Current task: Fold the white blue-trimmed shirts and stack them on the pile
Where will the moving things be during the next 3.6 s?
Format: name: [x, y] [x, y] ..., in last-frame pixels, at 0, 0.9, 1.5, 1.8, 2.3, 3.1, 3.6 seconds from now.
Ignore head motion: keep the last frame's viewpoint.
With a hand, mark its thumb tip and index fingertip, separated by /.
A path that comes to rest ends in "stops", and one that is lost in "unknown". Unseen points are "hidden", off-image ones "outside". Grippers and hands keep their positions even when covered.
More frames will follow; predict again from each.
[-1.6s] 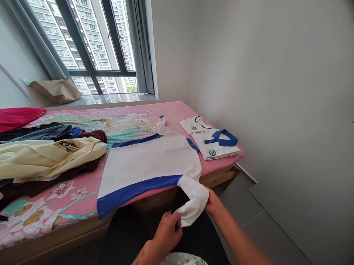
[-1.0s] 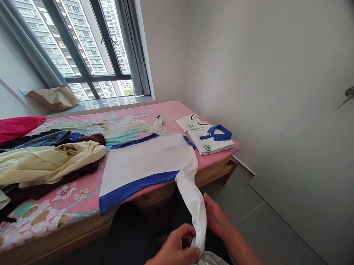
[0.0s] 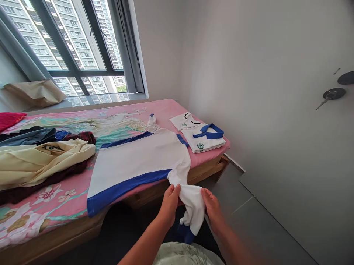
left hand: [182, 184]/[184, 188] [182, 208]/[179, 210] [178, 208]/[167, 194] [191, 226]/[201, 226] [193, 215]/[195, 213] [198, 225]/[198, 222] [197, 215]/[195, 221]
right hand: [201, 191]/[195, 193] [210, 233]/[201, 231] [214, 220]/[212, 217] [214, 219]/[211, 217] [214, 212]/[207, 201] [208, 209]/[209, 203] [213, 210]/[212, 199]

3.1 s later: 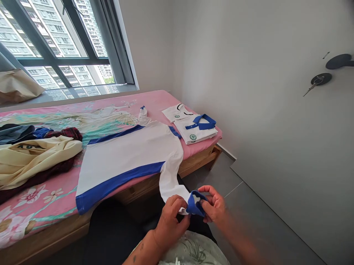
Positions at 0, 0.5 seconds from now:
left hand: [188, 214]/[188, 211] [187, 204]/[186, 210]

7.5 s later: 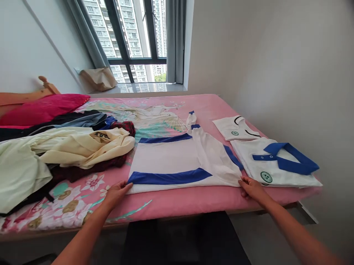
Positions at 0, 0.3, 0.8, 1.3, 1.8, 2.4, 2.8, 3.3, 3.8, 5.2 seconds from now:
white long-sleeved shirt with blue trim: [183, 161] [184, 162] [182, 161] [185, 158] [185, 155] [191, 151] [189, 154] [190, 152] [189, 152] [190, 155]
left hand: [133, 183]/[131, 187] [133, 186]/[131, 189] [135, 184]/[131, 183] [160, 168]/[156, 164] [200, 137]/[198, 138] [194, 117]/[194, 119] [193, 134]/[193, 133] [192, 122]/[192, 120] [184, 122]/[186, 123] [177, 145]/[176, 142]
right hand: [237, 180]/[236, 180] [236, 180]/[237, 179] [236, 180]/[235, 177] [241, 182]/[237, 173] [242, 178]/[236, 172] [243, 172]/[239, 166] [242, 170]/[239, 169] [240, 168]/[237, 169] [244, 171]/[241, 167] [198, 182]/[199, 166]

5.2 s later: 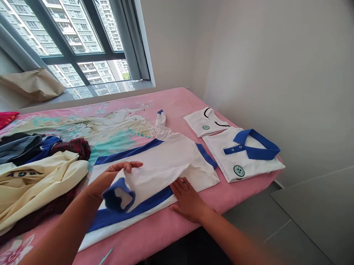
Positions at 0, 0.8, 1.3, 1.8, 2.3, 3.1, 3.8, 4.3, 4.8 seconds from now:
white long-sleeved shirt with blue trim: [155, 176] [153, 179] [156, 180] [156, 179] [151, 184] [146, 190] [154, 183] [156, 182] [151, 182]
left hand: [131, 172]/[132, 167] [108, 217]/[99, 233] [109, 211]/[109, 215] [113, 207]/[112, 207] [122, 176]/[123, 168] [79, 241]/[92, 218] [93, 231]/[96, 225] [92, 231]/[96, 227] [111, 212]/[114, 200]

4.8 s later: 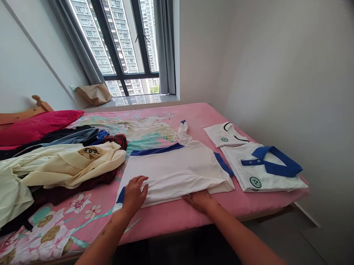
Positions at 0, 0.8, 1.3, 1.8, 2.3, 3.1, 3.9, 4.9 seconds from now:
left hand: [145, 185]/[147, 178] [190, 167]/[184, 171] [188, 167]/[187, 172] [187, 167]/[187, 172] [188, 167]/[187, 173] [189, 164]/[187, 166] [129, 190]/[126, 184] [132, 196]/[130, 192]

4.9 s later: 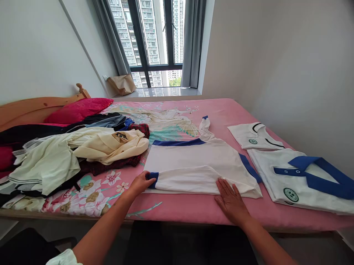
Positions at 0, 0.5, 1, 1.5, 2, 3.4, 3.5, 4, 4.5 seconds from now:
white long-sleeved shirt with blue trim: [199, 167] [197, 167] [198, 166] [196, 166] [193, 164] [195, 161] stops
left hand: [155, 179]/[153, 176] [155, 171]/[155, 171] [155, 175]/[159, 172] [173, 189]/[176, 177] [179, 183]/[179, 172] [211, 171]/[214, 164] [211, 172]/[217, 166] [216, 173]/[220, 166] [222, 181]/[223, 167]
right hand: [217, 197]/[216, 182] [217, 196]/[216, 181] [215, 188]/[212, 178] [194, 181]/[192, 172] [198, 176]/[202, 166] [254, 184]/[246, 176] [240, 183]/[231, 177] [248, 184]/[245, 174] [257, 187]/[248, 181]

